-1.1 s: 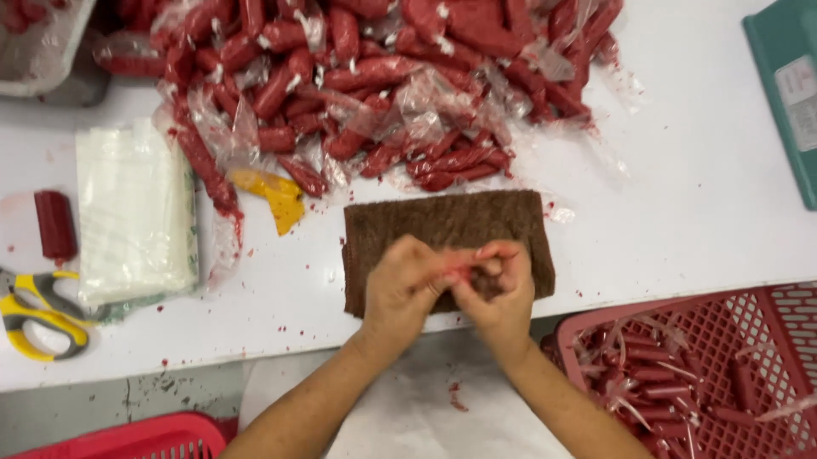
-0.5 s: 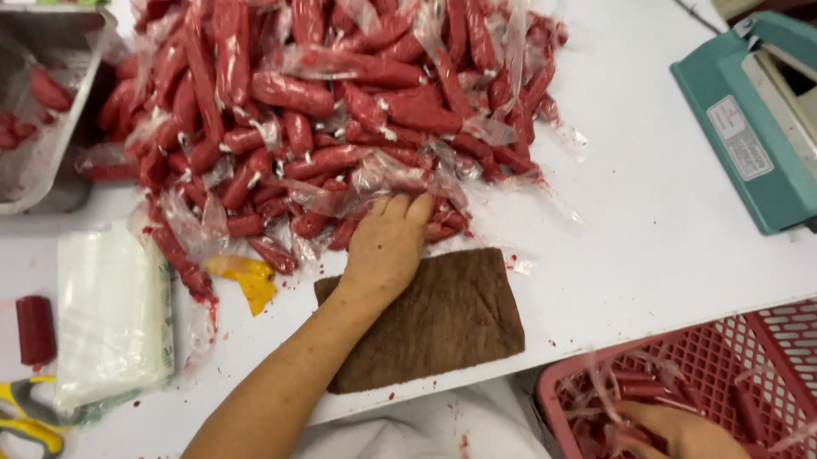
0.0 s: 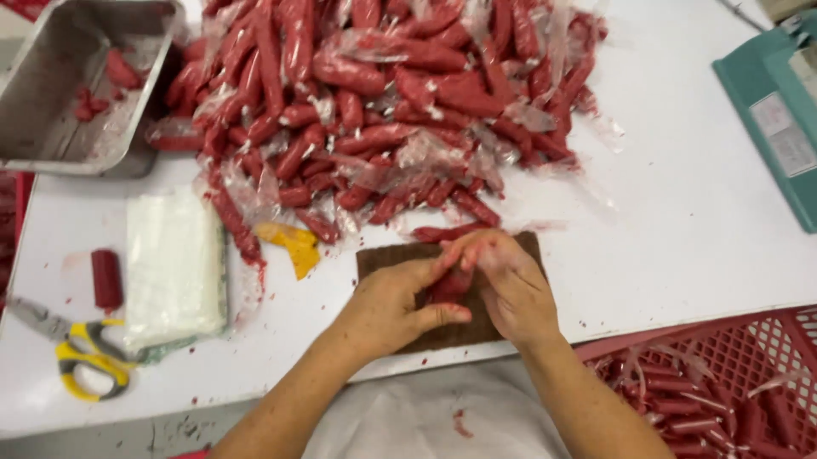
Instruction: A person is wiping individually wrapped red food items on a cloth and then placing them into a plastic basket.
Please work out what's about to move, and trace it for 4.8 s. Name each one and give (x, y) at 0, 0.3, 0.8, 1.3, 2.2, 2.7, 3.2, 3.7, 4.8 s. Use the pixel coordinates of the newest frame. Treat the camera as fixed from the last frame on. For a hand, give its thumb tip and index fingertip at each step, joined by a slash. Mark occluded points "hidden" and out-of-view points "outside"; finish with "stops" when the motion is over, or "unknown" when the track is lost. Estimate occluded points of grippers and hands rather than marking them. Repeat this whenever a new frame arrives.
red sausage in clear plastic wrap: (451, 283) (423, 296) (419, 357) (407, 436) (438, 330) (455, 315) (482, 356) hidden hidden
red sausage in clear plastic wrap: (475, 205) (475, 205) (475, 205) (475, 205) (475, 205) (475, 205) (475, 205) (495, 196) (452, 336)
left hand: (468, 309)/(452, 276) (419, 255)/(439, 268) (381, 375)/(404, 376) (416, 405)/(427, 407) (454, 371)/(431, 335) (423, 334)/(404, 292) (462, 344)/(462, 345) (525, 214)/(516, 214) unknown
right hand: (493, 245)/(460, 267) (424, 298)/(421, 320) (410, 372)/(406, 366) (444, 407)/(441, 406) (443, 346)/(428, 350) (432, 318)/(448, 300) (477, 366)/(477, 378) (618, 287)/(605, 249) (422, 392)/(432, 380)

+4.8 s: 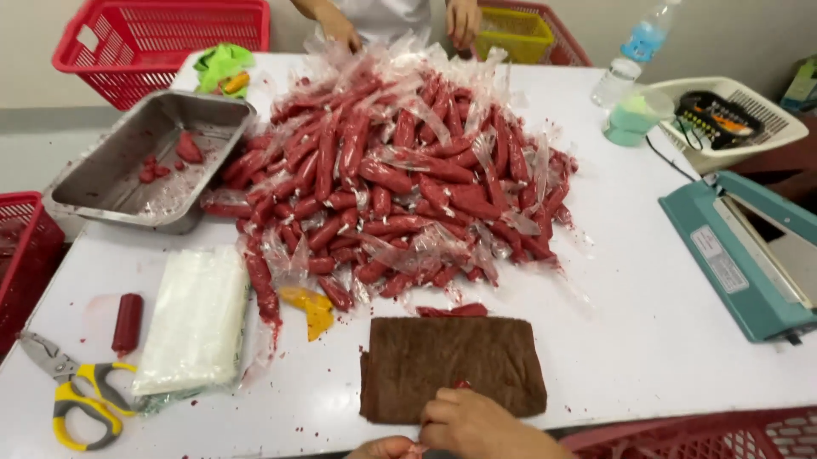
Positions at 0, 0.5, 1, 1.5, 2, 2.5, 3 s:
red sausage in clear plastic wrap: (453, 405) (421, 416) (461, 381) (482, 347) (465, 360) (445, 374) outside
right hand: (423, 458)/(432, 449) (459, 410)/(458, 409) (454, 397)/(457, 400) (473, 361)/(465, 363) (462, 375)/(451, 368) (420, 397)/(418, 400) outside

